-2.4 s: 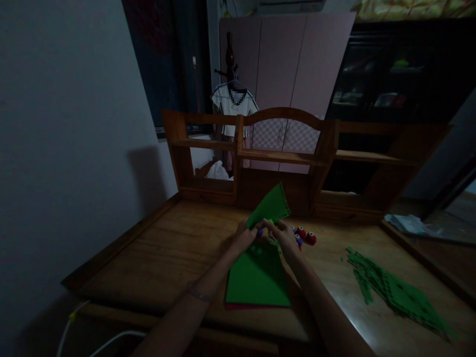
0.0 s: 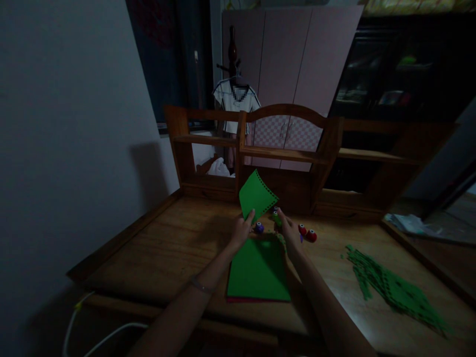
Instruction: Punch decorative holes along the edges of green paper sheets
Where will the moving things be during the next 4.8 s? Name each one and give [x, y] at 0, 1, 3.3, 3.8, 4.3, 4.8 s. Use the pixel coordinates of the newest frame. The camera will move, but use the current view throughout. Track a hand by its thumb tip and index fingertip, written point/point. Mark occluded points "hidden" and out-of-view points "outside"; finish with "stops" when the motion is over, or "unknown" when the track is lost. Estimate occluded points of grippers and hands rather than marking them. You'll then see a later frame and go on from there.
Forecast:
small green craft punch: [277, 216] [282, 219] [271, 222] [270, 220] [267, 219] [267, 218]
right hand: [281, 214]/[274, 220] [290, 212]/[277, 219] [274, 216]/[268, 219] [273, 218]/[271, 220] [267, 224]/[267, 219] [268, 222]/[266, 220]

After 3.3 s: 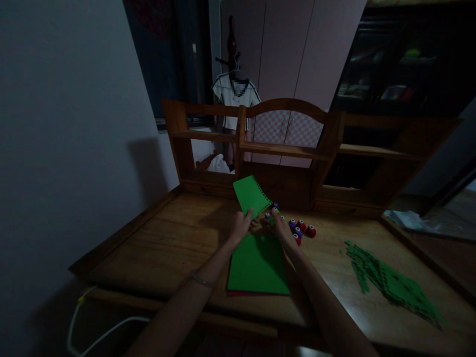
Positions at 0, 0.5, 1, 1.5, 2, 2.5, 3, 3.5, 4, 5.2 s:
green paper sheet with punched edge: [251, 196] [255, 192] [260, 192] [265, 193] [258, 190] [260, 191] [266, 193] [264, 191] [267, 194] [269, 195]
right hand: [274, 212]/[268, 215] [273, 214]/[271, 216] [267, 220]/[267, 215] stops

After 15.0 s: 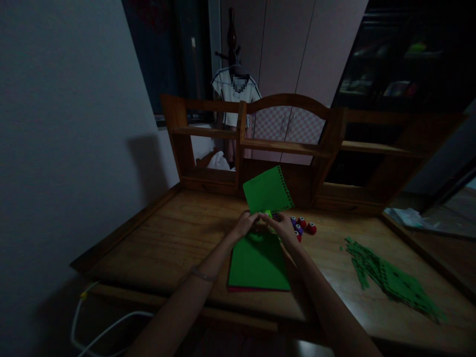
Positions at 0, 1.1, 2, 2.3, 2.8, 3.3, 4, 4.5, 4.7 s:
green paper sheet with punched edge: [268, 190] [269, 191] [272, 193] [272, 194] [273, 192] [258, 184] stops
small green craft punch: [268, 214] [267, 214] [269, 214] [271, 215] [270, 214] [270, 213] [284, 211] stops
left hand: [261, 213]/[257, 221] [260, 213]/[261, 221] [261, 215]/[263, 222] [263, 216]/[266, 223] [260, 209]/[261, 216] [253, 204]/[253, 214] stops
right hand: [266, 217]/[267, 220] [268, 215]/[268, 222] [270, 216]/[271, 223] [270, 215]/[274, 224] [270, 215]/[271, 219] [276, 208]/[270, 212] [287, 206]/[280, 210] [290, 204]/[280, 213] [292, 203]/[281, 212]

